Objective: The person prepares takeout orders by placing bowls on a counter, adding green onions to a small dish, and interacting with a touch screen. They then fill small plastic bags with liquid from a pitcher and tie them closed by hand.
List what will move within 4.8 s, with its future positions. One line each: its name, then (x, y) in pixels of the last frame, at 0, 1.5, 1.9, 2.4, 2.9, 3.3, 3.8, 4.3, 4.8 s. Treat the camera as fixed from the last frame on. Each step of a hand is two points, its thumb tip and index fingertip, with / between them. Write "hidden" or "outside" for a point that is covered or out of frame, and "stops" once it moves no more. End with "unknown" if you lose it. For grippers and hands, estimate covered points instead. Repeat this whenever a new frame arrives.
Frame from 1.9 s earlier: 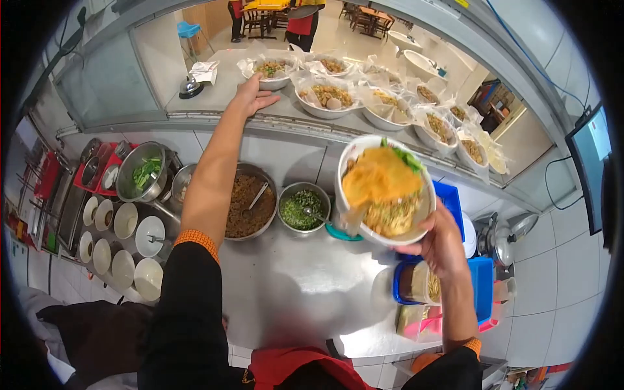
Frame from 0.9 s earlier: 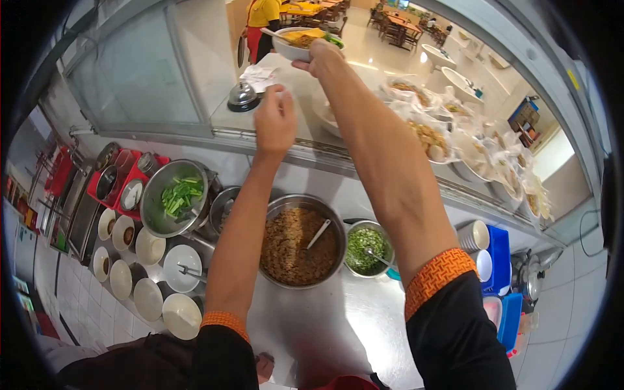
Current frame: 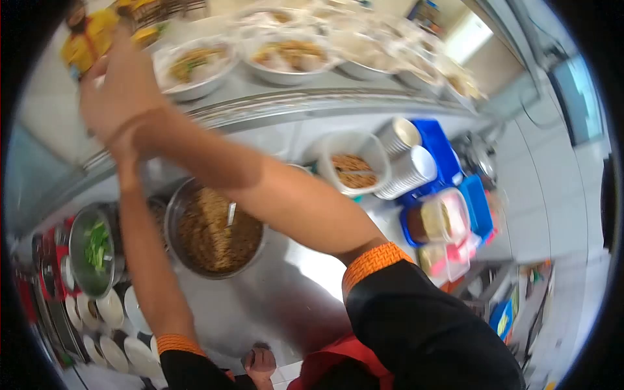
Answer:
small white bowl: hidden (295, 239) (293, 227) (309, 223) (168, 1) (211, 25) hidden hidden hidden
metal green onion spoon: hidden (291, 195) (294, 209) (298, 205) (302, 202) stops
left hand: (117, 88)/(109, 86) (270, 235)/(284, 227) (266, 223)/(285, 209) (269, 213)/(296, 193) (117, 94)/(125, 89) (134, 80)/(127, 80) (110, 102)/(105, 102) (236, 199)/(207, 191) (311, 362)/(302, 367)
right hand: (111, 76)/(120, 58) (294, 195)/(296, 191) (304, 217)/(295, 214) (320, 238)/(290, 202) (174, 28)/outside (206, 25)/(206, 12) (456, 202)/(460, 201) (499, 233)/(497, 232) (507, 231)/(503, 233)

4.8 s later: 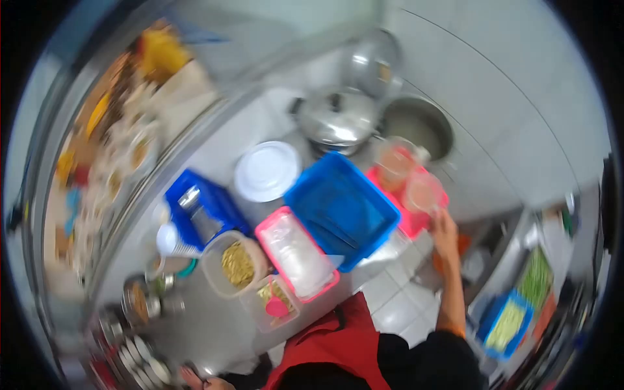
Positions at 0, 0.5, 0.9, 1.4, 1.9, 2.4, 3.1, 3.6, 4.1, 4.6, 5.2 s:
small clear plastic pitcher: (422, 193) (257, 201) (80, 229) (62, 208) (79, 181) (80, 186) (79, 193) (79, 197) (78, 200) stops
left hand: (204, 376)/(203, 379) (289, 377)/(293, 377) (232, 367)/(239, 369) (67, 281)/(67, 277) (79, 268)/(76, 269) stops
right hand: (436, 211)/(431, 216) (271, 186)/(294, 196) (65, 221)/(78, 219) (53, 199)/(61, 196) (70, 176)/(78, 168) (72, 181)/(77, 174) (69, 188)/(74, 183) (70, 185)/(73, 187) (69, 189)/(70, 191) (67, 196)/(70, 194) (68, 195)/(71, 194)

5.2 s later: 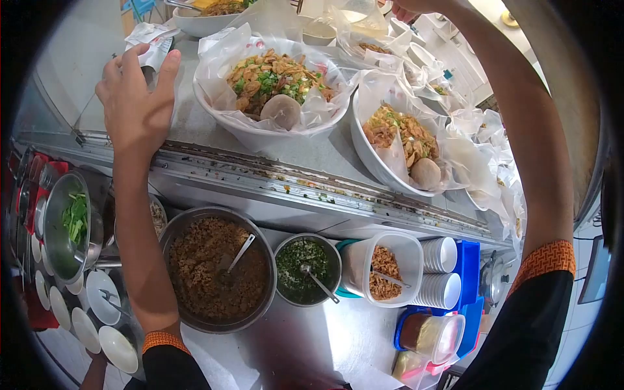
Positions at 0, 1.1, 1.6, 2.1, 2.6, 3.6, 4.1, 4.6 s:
white bowl of noodles with fried wonton and spoon: (212, 15) (212, 15) (212, 15) outside (233, 1) hidden hidden hidden
small clear plastic pitcher: (358, 12) (365, 9) (436, 8) (506, 86) (529, 128) (525, 352) (494, 353) (489, 344)
left hand: (176, 57)/(142, 48) (175, 56)/(144, 47) (206, 24)/(220, 10) (315, 5)/(287, 1) (310, 9)/(271, 2) outside unknown
right hand: outside/(390, 1) outside (484, 7)/(470, 19) (551, 101)/(532, 103) (568, 152)/(550, 145) (536, 362)/(527, 364) (491, 358)/(485, 360) (486, 348)/(481, 350)

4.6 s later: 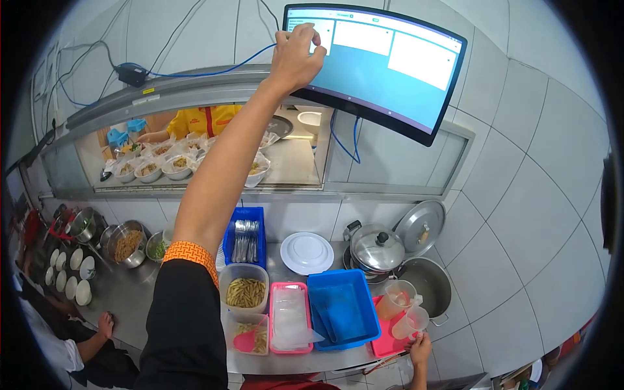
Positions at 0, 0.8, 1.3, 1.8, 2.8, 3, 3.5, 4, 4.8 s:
small clear plastic bag: hidden hidden hidden hidden (307, 290) (312, 283) (302, 294) (316, 308) (325, 323)
left hand: (321, 50)/(316, 41) (308, 55)/(308, 43) (307, 76)/(311, 51) (267, 271)/(274, 249) (302, 295)/(301, 291) (298, 286)/(298, 289) (298, 296)/(297, 298) (314, 303)/(313, 298) (313, 319)/(316, 328)
right hand: (419, 332)/(415, 337) (410, 339)/(405, 340) (410, 340)/(406, 341) (409, 344)/(415, 344) (315, 285)/(312, 291) (330, 274)/(324, 275) (319, 293)/(322, 267) (320, 301)/(320, 301) (328, 316)/(332, 313)

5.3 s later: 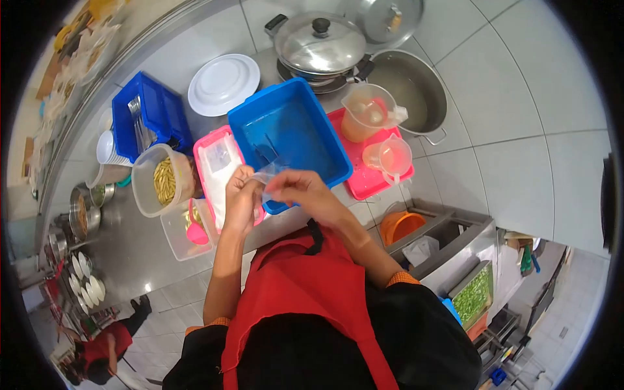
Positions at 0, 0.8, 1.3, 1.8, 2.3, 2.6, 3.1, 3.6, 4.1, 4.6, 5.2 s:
small clear plastic pitcher: (388, 156) (393, 157) (382, 161) (359, 158) (356, 159) (355, 156) (354, 153) (350, 150) (363, 156) (386, 136) (381, 135)
small clear plastic bag: (264, 179) (317, 157) (331, 150) (328, 154) (324, 157) (323, 156) (323, 155) (322, 156) (314, 169) (301, 281) (285, 331)
left hand: (265, 182)/(255, 177) (302, 154)/(310, 151) (317, 152)/(328, 141) (318, 158)/(330, 143) (317, 163)/(328, 146) (314, 161)/(326, 144) (313, 162)/(323, 141) (308, 156)/(320, 138) (310, 180)/(315, 158) (302, 286)/(297, 277) (287, 334)/(280, 328)
right hand: (278, 186)/(271, 180) (392, 180)/(389, 177) (401, 178)/(403, 173) (371, 164)/(379, 163) (362, 157)/(375, 159) (361, 154)/(372, 154) (357, 148)/(366, 141) (355, 146)/(366, 142) (392, 157)/(390, 157) (403, 152)/(399, 150) (397, 158)/(392, 153)

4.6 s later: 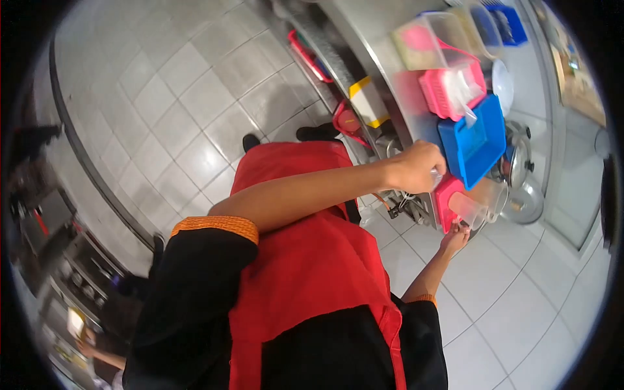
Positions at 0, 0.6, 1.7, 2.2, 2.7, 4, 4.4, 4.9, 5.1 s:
small clear plastic pitcher: (467, 209) (467, 205) (524, 228) stops
small clear plastic bag: (435, 176) (321, 159) (493, 150) (495, 146) (517, 145) (581, 161) (601, 164) hidden hidden
left hand: (426, 178)/(440, 172) (308, 163)/(327, 150) (497, 149)/(496, 145) (499, 135)/(500, 138) (524, 138)/(525, 138) (584, 165)/(579, 162) unknown
right hand: (468, 225)/(465, 222) (462, 221)/(458, 216) (500, 151)/(497, 150) (506, 155)/(503, 152) (527, 155)/(526, 153) (598, 172)/(601, 172) unknown

